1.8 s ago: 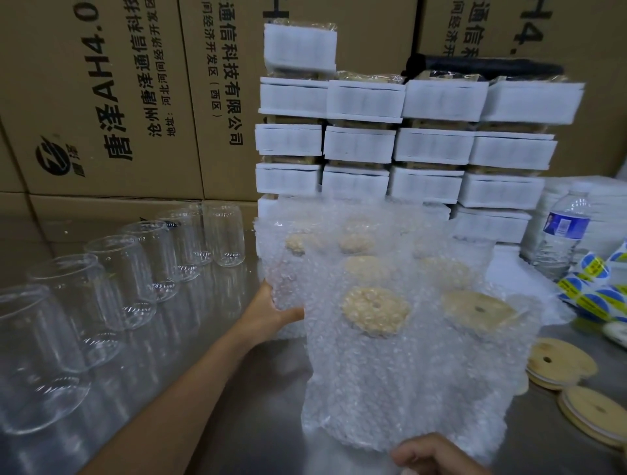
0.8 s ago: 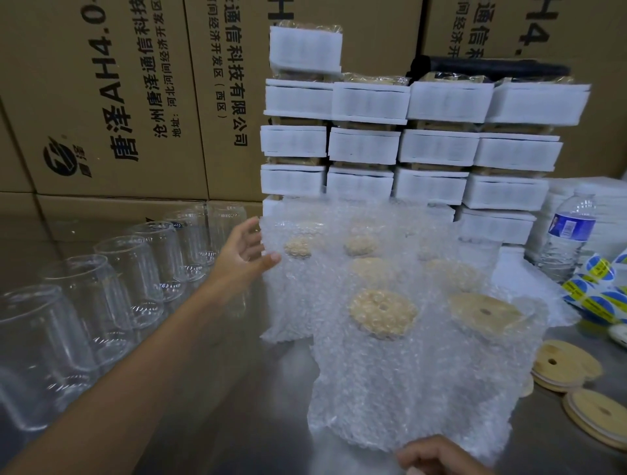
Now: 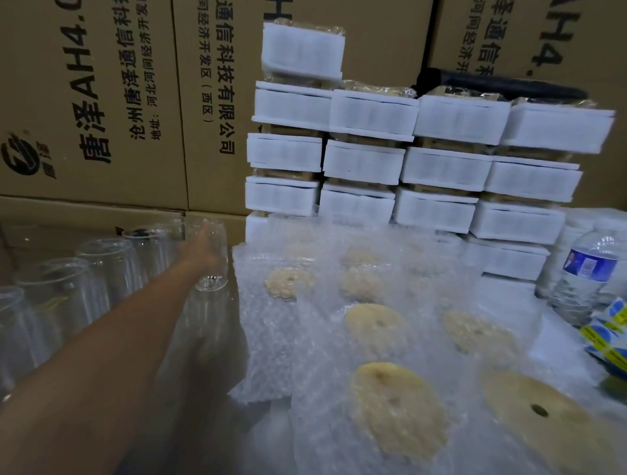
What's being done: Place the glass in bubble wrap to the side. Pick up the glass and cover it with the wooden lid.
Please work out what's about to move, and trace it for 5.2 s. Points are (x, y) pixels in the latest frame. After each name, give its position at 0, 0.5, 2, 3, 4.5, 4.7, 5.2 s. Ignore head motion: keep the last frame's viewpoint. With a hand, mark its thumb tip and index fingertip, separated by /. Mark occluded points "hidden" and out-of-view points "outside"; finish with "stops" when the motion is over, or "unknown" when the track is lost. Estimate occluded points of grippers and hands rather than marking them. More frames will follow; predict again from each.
clear drinking glass: (209, 257) hidden hidden outside outside outside outside

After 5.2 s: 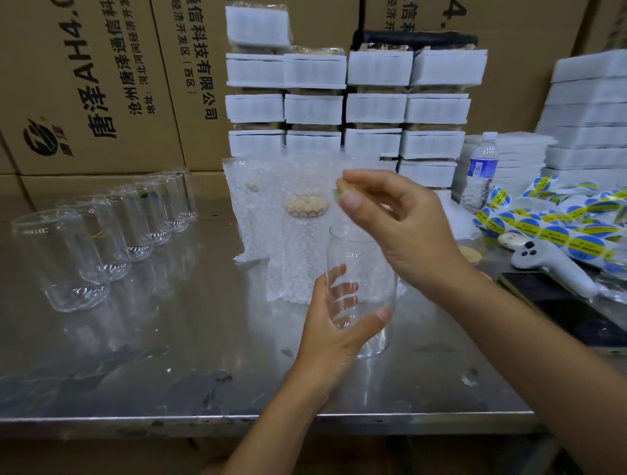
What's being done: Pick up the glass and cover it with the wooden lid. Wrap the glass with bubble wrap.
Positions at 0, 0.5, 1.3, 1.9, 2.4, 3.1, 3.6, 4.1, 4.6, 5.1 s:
clear drinking glass: (362, 291) (360, 291) (354, 295) hidden hidden (358, 292) (334, 294) (269, 261) (302, 256) (418, 264)
round wooden lid: (358, 194) (361, 225) (356, 226) hidden hidden (369, 219) (338, 222) (255, 175) (309, 174) (440, 205)
bubble wrap pouch: hidden hidden hidden hidden hidden (444, 169) (519, 190) (385, 298) (338, 360) (326, 367)
right hand: (341, 195)/(339, 176) (327, 221)/(329, 212) (430, 173)/(418, 178) unknown

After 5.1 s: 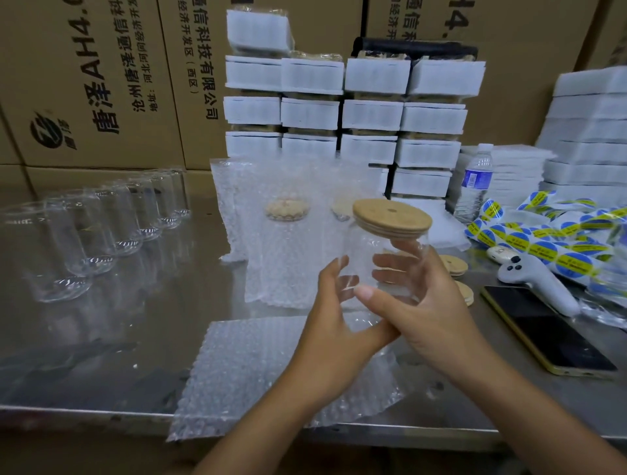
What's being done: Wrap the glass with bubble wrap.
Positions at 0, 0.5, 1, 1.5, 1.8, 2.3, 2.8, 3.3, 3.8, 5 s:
clear drinking glass: (382, 274) (429, 273) (440, 271) (409, 280) (393, 274) (324, 272) (278, 274) (287, 285) (301, 300) (203, 264)
round wooden lid: (392, 216) (459, 216) (488, 215) (439, 220) (426, 217) (343, 217) (278, 216) (285, 229) (310, 247) (203, 203)
bubble wrap pouch: (279, 372) (288, 375) (283, 370) (296, 353) (295, 337) (282, 319) (279, 299) (287, 290) (296, 285) (195, 260)
left hand: (404, 324)/(350, 252) (385, 346)/(359, 342) (351, 325)/(349, 341) (336, 286)/(343, 293) (397, 366)/(339, 258) (365, 308)/(299, 232) (311, 256)/(280, 218) (289, 233)/(297, 225) (285, 215)/(313, 221) (201, 297)/(204, 270)
right hand: (356, 293)/(384, 236) (396, 266)/(441, 236) (434, 263)/(447, 239) (394, 281)/(410, 244) (372, 271)/(395, 243) (301, 277)/(330, 249) (306, 282)/(320, 215) (287, 278)/(324, 221) (279, 283)/(326, 214) (269, 274)/(286, 231)

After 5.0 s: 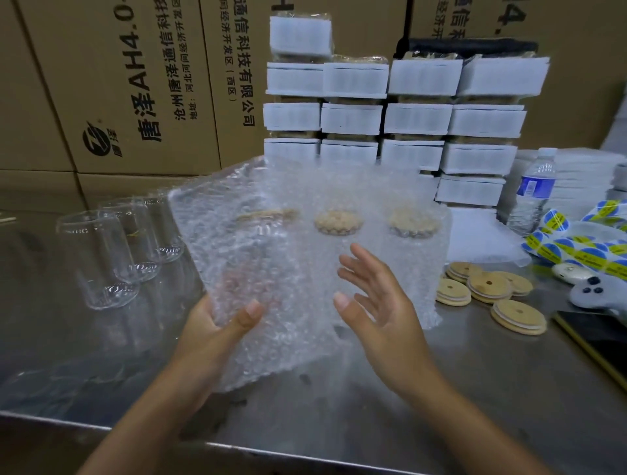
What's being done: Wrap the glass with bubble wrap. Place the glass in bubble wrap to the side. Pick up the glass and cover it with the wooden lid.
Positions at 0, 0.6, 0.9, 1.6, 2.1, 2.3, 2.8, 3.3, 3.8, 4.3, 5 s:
clear drinking glass: (266, 284) (264, 240) (277, 244) (279, 242) (275, 245) stops
round wooden lid: (265, 216) (270, 194) (282, 200) (284, 202) (279, 205) stops
bubble wrap pouch: (257, 279) (256, 233) (275, 235) (277, 232) (273, 236) stops
clear drinking glass: (98, 260) (98, 260) (98, 260) (98, 260) (98, 260) (98, 260) (98, 260) (112, 254) (256, 288) (361, 322) (365, 324)
round wooden lid: (518, 317) (518, 317) (518, 317) (518, 317) (518, 317) (518, 317) (518, 317) (518, 317) (518, 317) (513, 312) (507, 305)
left hand: (262, 319)/(255, 284) (268, 253)/(252, 233) (288, 254)/(271, 229) (287, 254)/(274, 234) (278, 256)/(262, 236) (244, 232)/(232, 214) (124, 242)/(44, 214) (143, 256)/(103, 230) (275, 310)/(264, 247) (396, 340)/(351, 278) (401, 345)/(351, 281)
right hand: (330, 294)/(346, 246) (332, 320)/(342, 288) (332, 323)/(336, 283) (334, 323)/(335, 286) (332, 316)/(337, 286) (338, 321)/(340, 290) (344, 322)/(342, 295) (341, 316)/(341, 293) (340, 314)/(344, 295) (468, 313)/(469, 296) (486, 308)/(499, 292)

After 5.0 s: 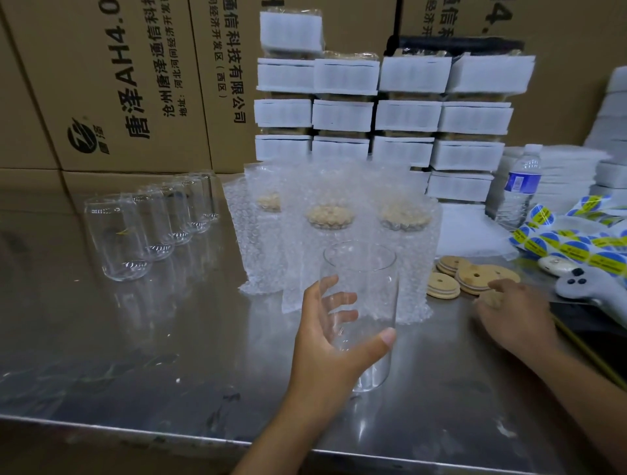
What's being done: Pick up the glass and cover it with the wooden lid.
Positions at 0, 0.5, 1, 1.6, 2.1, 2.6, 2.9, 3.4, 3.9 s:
round wooden lid: (498, 300) (492, 306) (475, 245) (367, 248) (370, 253) (364, 258) stops
right hand: (477, 304)/(490, 288) (471, 304)/(497, 290) (474, 226)/(470, 234) (368, 265)/(370, 235) (355, 255)/(351, 234) (335, 256)/(342, 241) (331, 258)/(337, 242) (336, 269)/(335, 251) (416, 292)/(421, 266)

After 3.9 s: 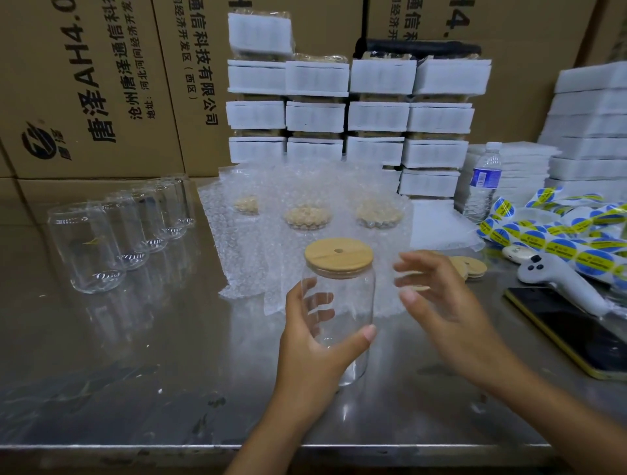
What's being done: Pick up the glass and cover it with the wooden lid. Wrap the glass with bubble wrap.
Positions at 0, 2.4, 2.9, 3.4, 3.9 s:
clear drinking glass: (339, 321) (352, 307) (347, 316) (284, 300) (297, 279)
round wooden lid: (339, 256) (346, 251) (343, 253) (276, 229) (290, 202)
bubble wrap pouch: hidden (434, 216) (488, 274) (405, 307) (336, 368)
left hand: (377, 333)/(324, 276) (397, 334)/(336, 273) (377, 329)/(331, 276) (319, 312)/(271, 256) (337, 295)/(284, 231)
right hand: (392, 282)/(395, 258) (443, 184)/(442, 184) (512, 202)/(473, 210) (485, 268)/(460, 260) (399, 342)/(412, 330)

